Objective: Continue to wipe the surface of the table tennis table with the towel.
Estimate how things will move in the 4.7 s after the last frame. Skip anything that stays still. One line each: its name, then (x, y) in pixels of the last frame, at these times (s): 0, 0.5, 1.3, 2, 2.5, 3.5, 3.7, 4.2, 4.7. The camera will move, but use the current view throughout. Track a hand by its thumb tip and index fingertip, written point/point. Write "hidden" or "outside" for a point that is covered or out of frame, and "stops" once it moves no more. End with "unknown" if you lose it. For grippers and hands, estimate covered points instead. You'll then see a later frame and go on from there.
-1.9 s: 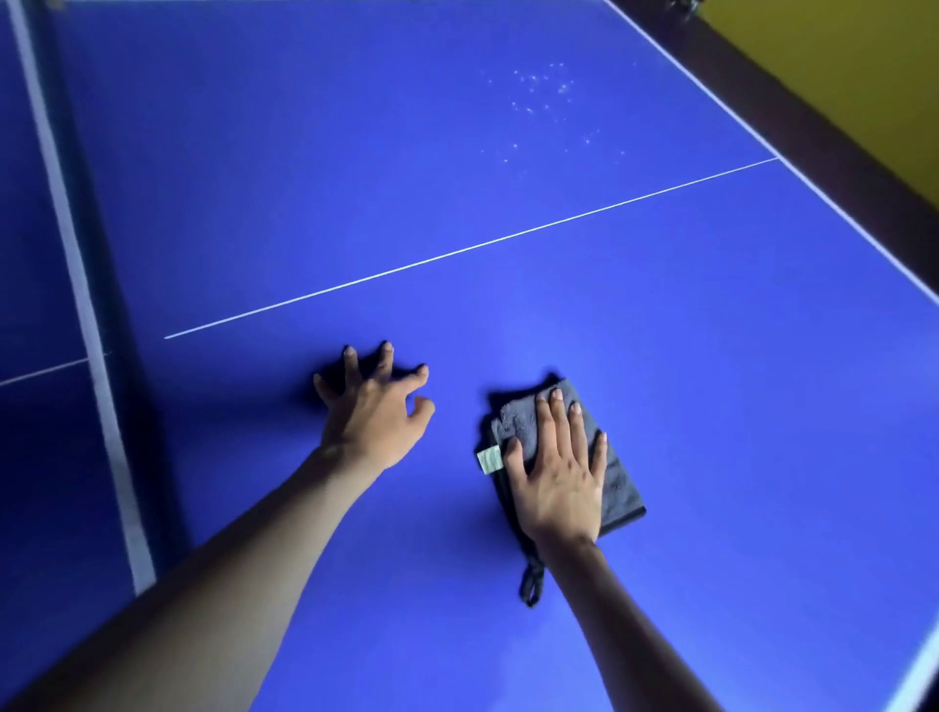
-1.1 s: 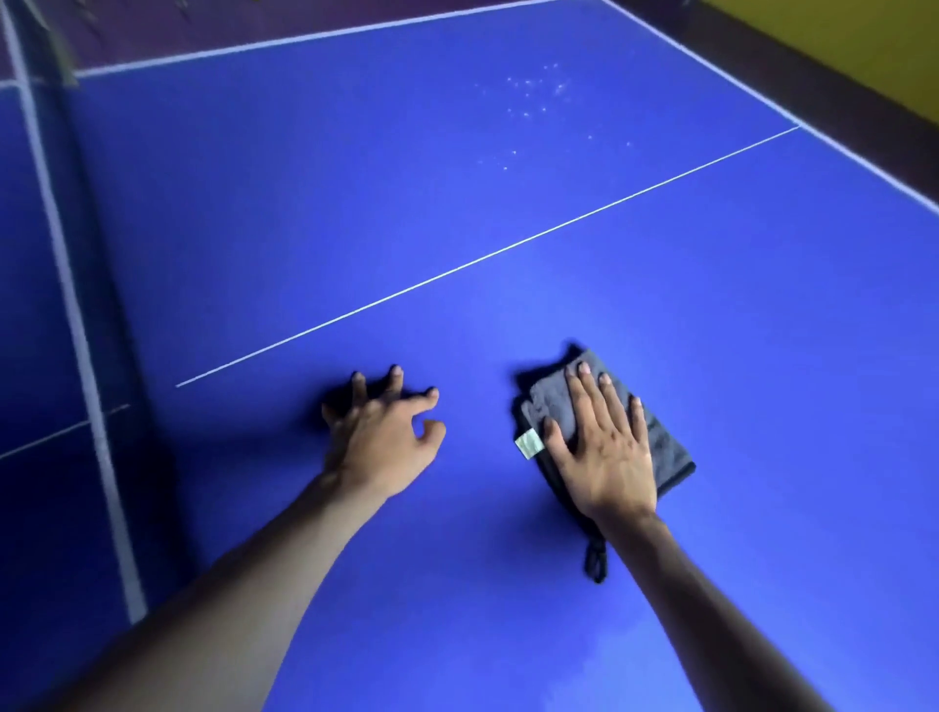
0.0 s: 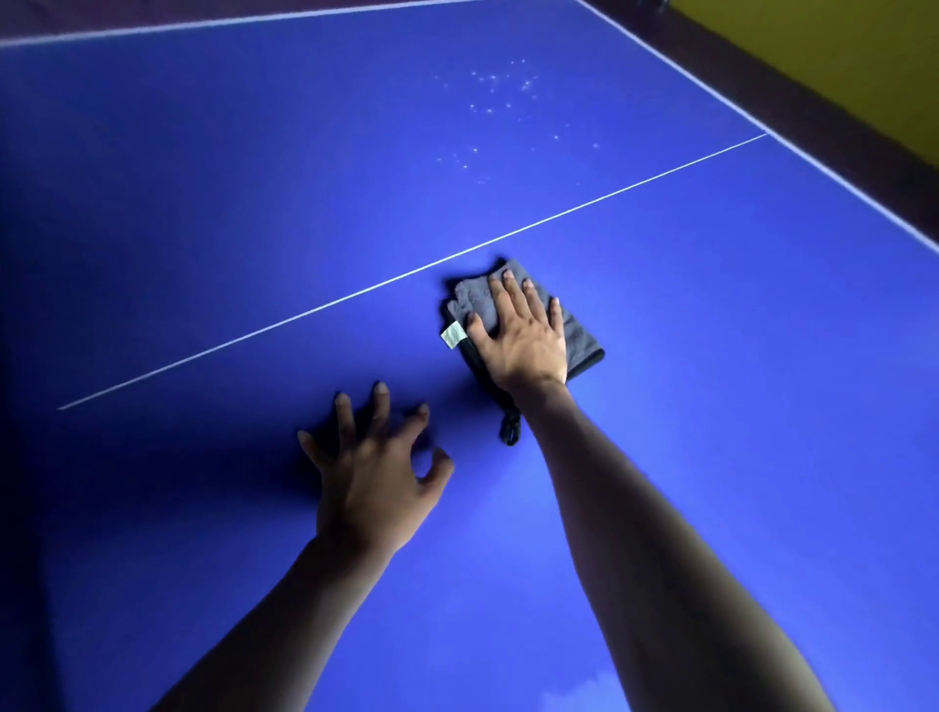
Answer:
gray cleaning towel: (522, 329) (669, 514) outside outside outside outside outside outside outside
left hand: (438, 457)/(422, 419) (479, 525)/(480, 471) outside/(566, 711) outside outside outside outside outside outside
right hand: (474, 316)/(500, 277) (611, 494)/(639, 441) outside outside outside/(595, 624) outside outside outside outside

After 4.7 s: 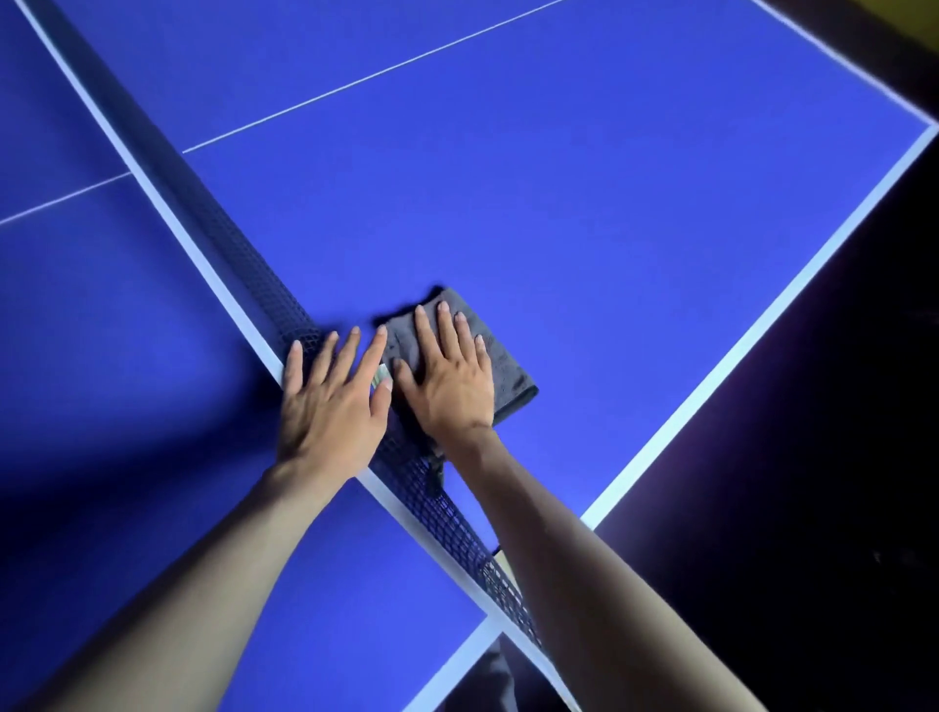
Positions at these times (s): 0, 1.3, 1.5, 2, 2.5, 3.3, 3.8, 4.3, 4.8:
gray cleaning towel: (456, 367) (669, 353) (706, 307) (710, 302) (502, 444) (661, 272) (691, 235) (484, 352) (492, 312)
left hand: (383, 381)/(371, 333) (506, 307)/(507, 293) (505, 305)/(504, 291) (499, 308)/(502, 291) (481, 318)/(486, 290) (452, 293)/(453, 274) (451, 290)/(456, 267) (413, 281)/(424, 264) (375, 276)/(387, 236)
right hand: (402, 361)/(426, 312) (635, 340)/(660, 308) (676, 293)/(702, 270) (679, 284)/(708, 264) (459, 456)/(477, 398) (629, 261)/(653, 236) (662, 218)/(688, 201) (444, 350)/(469, 309) (454, 307)/(476, 269)

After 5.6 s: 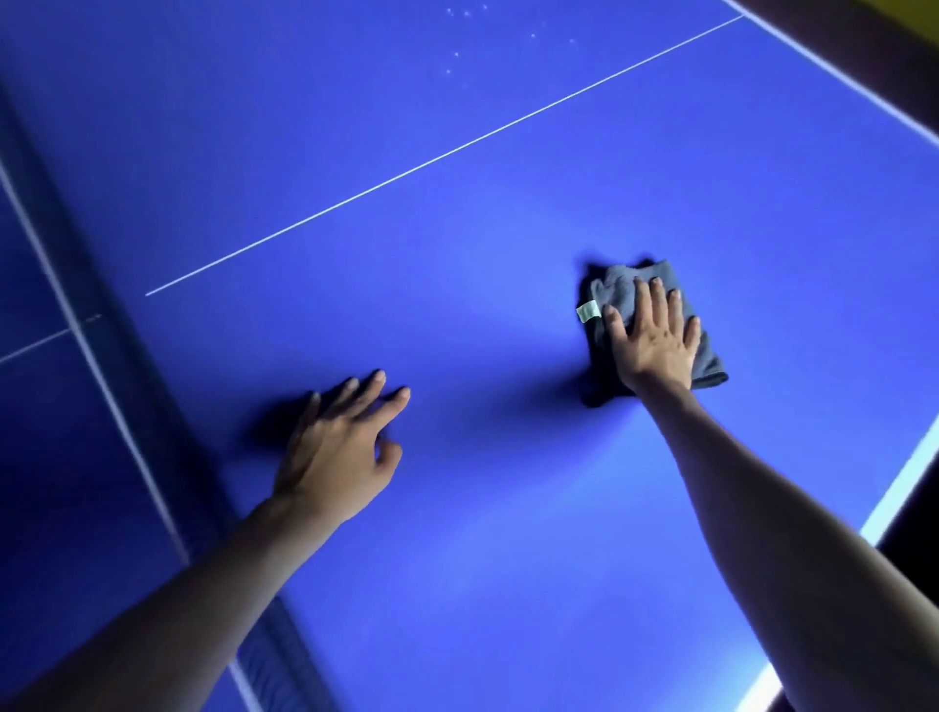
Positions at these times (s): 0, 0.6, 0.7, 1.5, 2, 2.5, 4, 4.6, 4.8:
gray cleaning towel: (653, 329) (351, 496) (361, 482) (564, 245) (402, 326) (358, 322) (377, 216) (460, 270) (471, 367)
left hand: (381, 440)/(399, 406) (183, 411)/(210, 355) (168, 408)/(189, 355) (187, 382)/(157, 347) (164, 382)/(146, 346) (162, 390)/(156, 356) (159, 396)/(153, 356) (183, 380)/(154, 337) (197, 386)/(183, 341)
right hand: (612, 312)/(646, 287) (299, 508)/(322, 447) (311, 494)/(328, 434) (529, 231)/(558, 202) (359, 325)/(390, 284) (316, 323)/(341, 281) (333, 220)/(358, 181) (423, 269)/(447, 252) (435, 369)/(450, 347)

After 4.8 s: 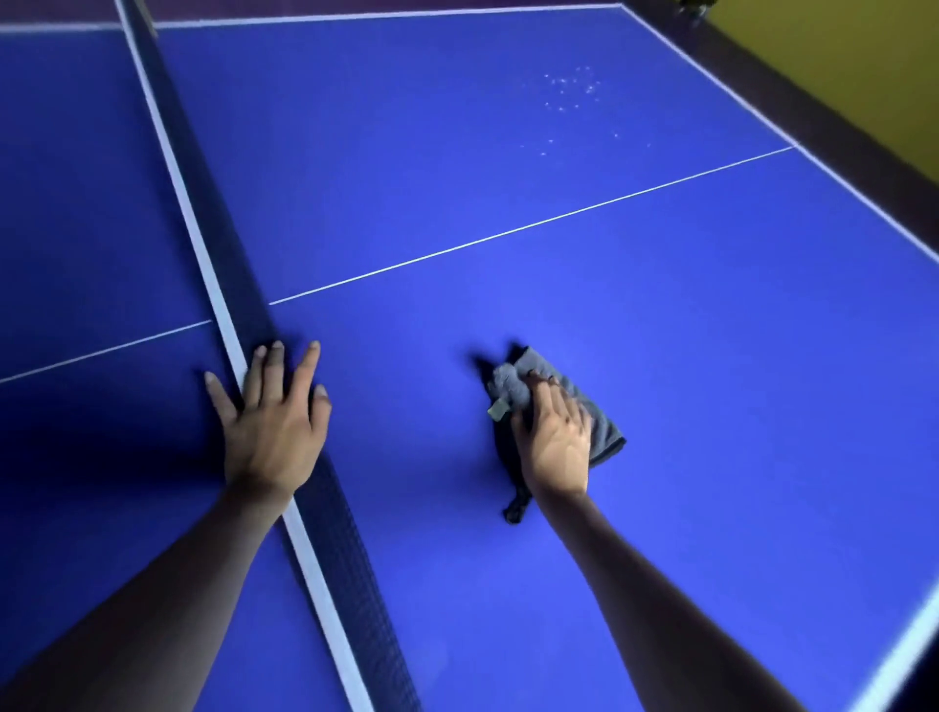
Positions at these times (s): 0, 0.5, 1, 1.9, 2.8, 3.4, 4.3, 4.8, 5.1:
gray cleaning towel: (553, 415) (599, 698) outside (781, 495) (612, 266) (687, 327) (635, 225) (742, 331) (744, 333)
left hand: (314, 392)/(306, 349) (414, 627)/(410, 559) outside (679, 541)/(646, 518) (561, 359)/(536, 329) (558, 354)/(532, 336) (623, 320)/(604, 291) (626, 318)/(599, 300) (659, 288)/(643, 275)
right hand: (522, 412)/(533, 394) (558, 688)/(559, 650) outside/(666, 693) (793, 504)/(743, 463) (582, 252)/(605, 235) (659, 315)/(671, 289) (611, 215)/(624, 193) (714, 319)/(724, 293) (712, 316)/(725, 293)

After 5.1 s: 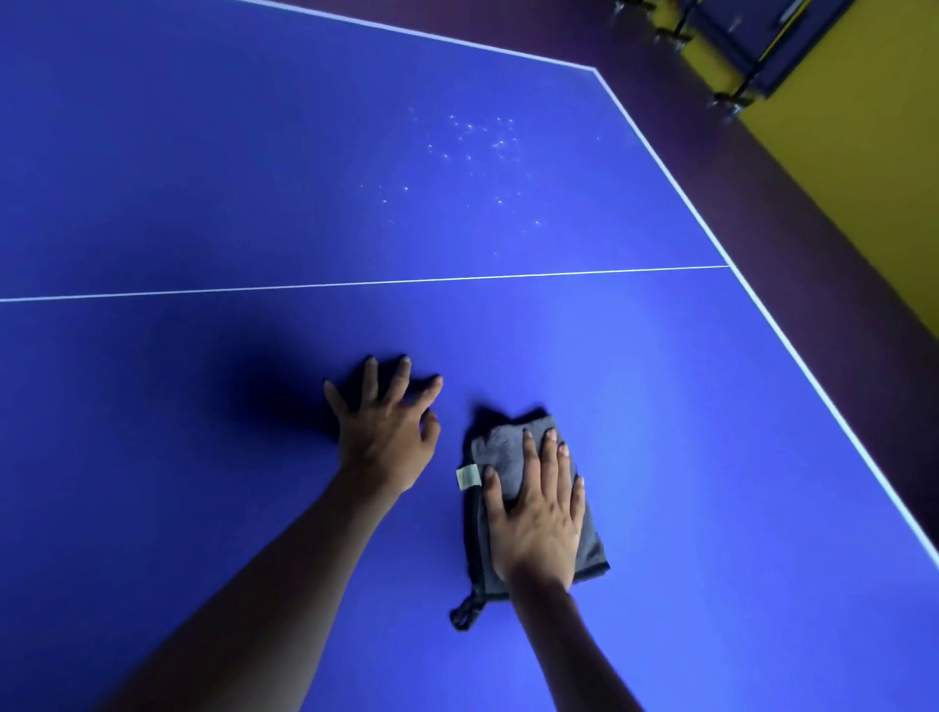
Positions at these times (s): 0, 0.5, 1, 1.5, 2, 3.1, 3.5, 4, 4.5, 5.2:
gray cleaning towel: (531, 506) (506, 330) (563, 444) (585, 439) (558, 311) (606, 329) (629, 349) (707, 492) (667, 333) (756, 449)
left hand: (425, 417)/(430, 390) (446, 416)/(432, 385) (453, 396)/(434, 397) (518, 388)/(502, 364) (505, 385)/(500, 357) (561, 380)/(548, 358) (561, 379)/(545, 359) (606, 376)/(603, 347) (607, 370)/(590, 352) (628, 373)/(613, 354)
right hand: (493, 472)/(534, 440) (473, 307)/(509, 284) (527, 419)/(562, 388) (553, 408)/(586, 383) (528, 292)/(557, 270) (582, 307)/(605, 285) (605, 332)/(623, 306) (674, 466)/(696, 438) (644, 313)/(666, 295) (727, 426)/(744, 400)

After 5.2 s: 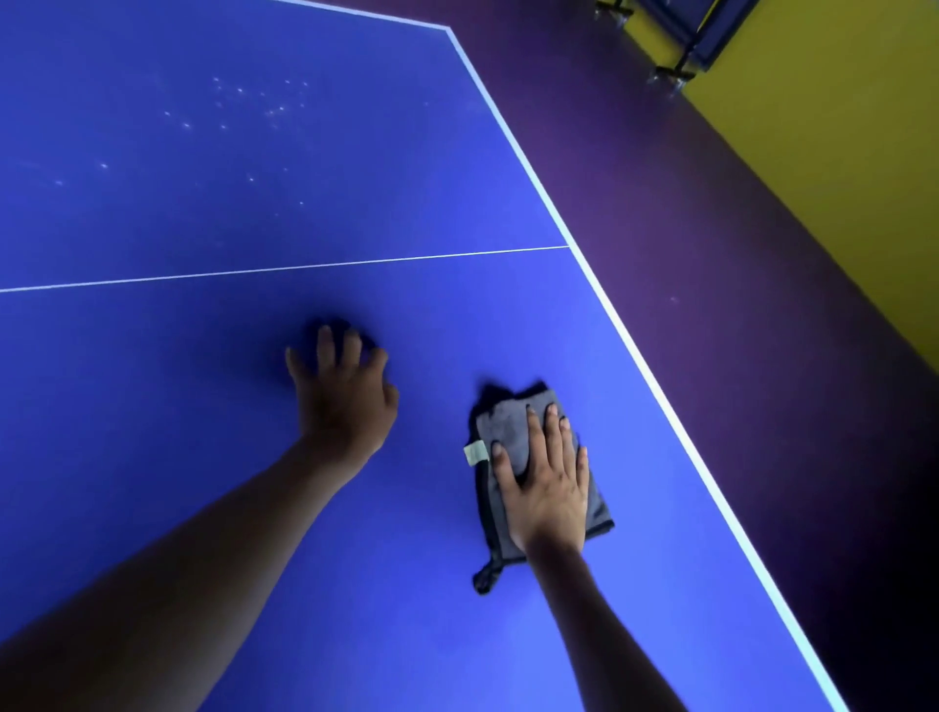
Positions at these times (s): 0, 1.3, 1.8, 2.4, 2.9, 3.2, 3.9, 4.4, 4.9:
gray cleaning towel: (538, 474) (601, 422) (603, 387) (578, 286) (668, 438) (758, 623) (786, 674) (659, 499) outside
left hand: (378, 388)/(368, 363) (455, 348)/(449, 336) (520, 369)/(511, 345) (502, 366)/(506, 343) (528, 385)/(528, 363) (577, 559)/(576, 532) (588, 661)/(594, 591) (591, 655)/(599, 586) (602, 630)/(603, 578)
right hand: (498, 448)/(537, 411) (568, 396)/(597, 367) (573, 360)/(599, 337) (555, 266)/(575, 247) (647, 413)/(661, 389) (736, 586)/(758, 555) (766, 631)/(786, 595) (634, 480)/(659, 448) outside

